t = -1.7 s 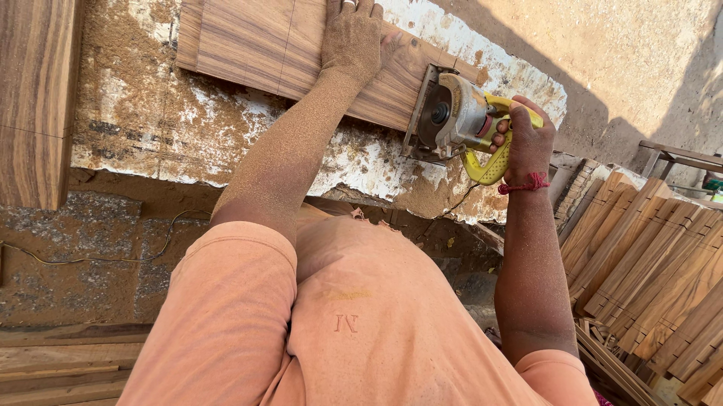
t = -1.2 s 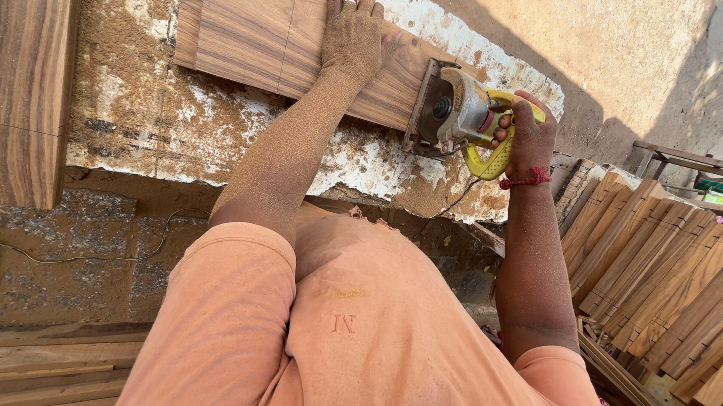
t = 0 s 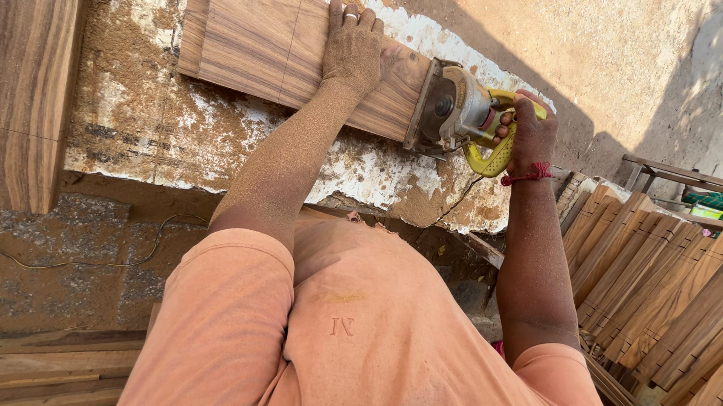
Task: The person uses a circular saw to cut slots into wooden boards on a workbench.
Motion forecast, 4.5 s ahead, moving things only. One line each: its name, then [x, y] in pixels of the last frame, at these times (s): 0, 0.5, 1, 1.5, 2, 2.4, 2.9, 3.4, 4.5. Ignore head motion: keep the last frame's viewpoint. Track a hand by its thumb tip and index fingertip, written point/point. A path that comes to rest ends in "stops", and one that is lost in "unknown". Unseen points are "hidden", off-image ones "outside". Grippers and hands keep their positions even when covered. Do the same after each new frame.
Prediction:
circular saw with yellow handle: [468, 111] [469, 106] [474, 101] [485, 82] [519, 50] [510, 184] [514, 238] [505, 254] [474, 219]
wood-grain board with cut slots: [329, 72] [329, 72] [329, 72] [329, 72] [329, 72] [354, 36] [366, 92] [391, 91] [322, 72]
left hand: [393, 46]/[372, 19] [396, 46]/[371, 20] [398, 47]/[373, 18] [399, 48]/[376, 18] [391, 42]/[364, 8] [405, 31]/outside [375, 124]/[364, 74] [405, 103]/[376, 62] [192, 14]/outside
right hand: [520, 97]/[516, 91] [524, 92]/[518, 85] [530, 84]/[523, 78] [544, 64]/[538, 56] [583, 39]/[573, 37] [564, 202]/[563, 188] [555, 268]/[554, 261] [552, 279]/[549, 270] [526, 229]/[526, 209]

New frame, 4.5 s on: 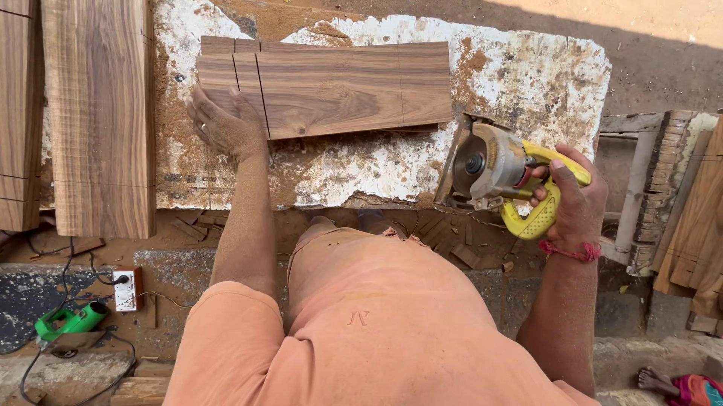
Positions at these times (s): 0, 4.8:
circular saw with yellow handle: [499, 169] [439, 103]
right hand: [556, 161]/[559, 143] [474, 75]/[473, 68]

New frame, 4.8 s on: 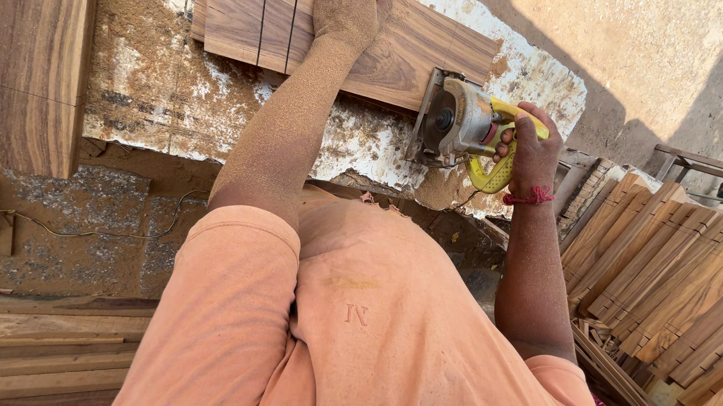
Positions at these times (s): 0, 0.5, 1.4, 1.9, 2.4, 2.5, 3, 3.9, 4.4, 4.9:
circular saw with yellow handle: [470, 124] [471, 120] [473, 114] [472, 113] [475, 110] [476, 109] [477, 106] [478, 102] stops
right hand: [521, 115]/[518, 104] [524, 111]/[520, 99] [528, 103]/[524, 92] [527, 105]/[524, 93] [531, 100]/[528, 88] [531, 99]/[528, 88] [532, 96]/[529, 84] [535, 89]/[530, 79] [536, 87]/[531, 77] [538, 83]/[535, 74]

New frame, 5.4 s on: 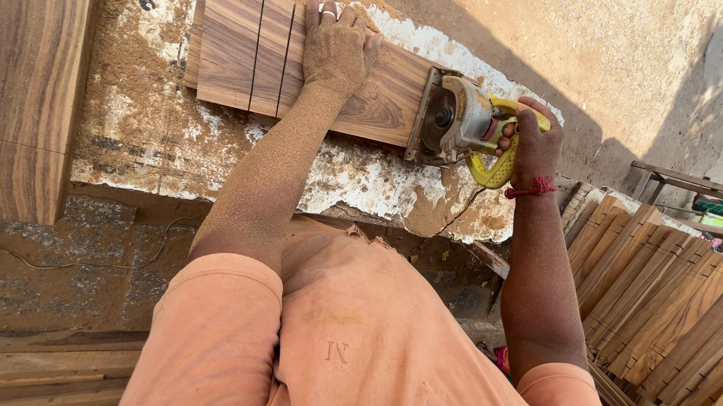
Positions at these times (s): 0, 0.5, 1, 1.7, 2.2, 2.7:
circular saw with yellow handle: [469, 123] [472, 118] [473, 113] [478, 104] [487, 88] [521, 117]
right hand: [523, 109]/[519, 99] [526, 103]/[522, 95] [529, 96]/[525, 88] [538, 84]/[532, 78] [552, 61]/[545, 55] [585, 102]/[581, 90]

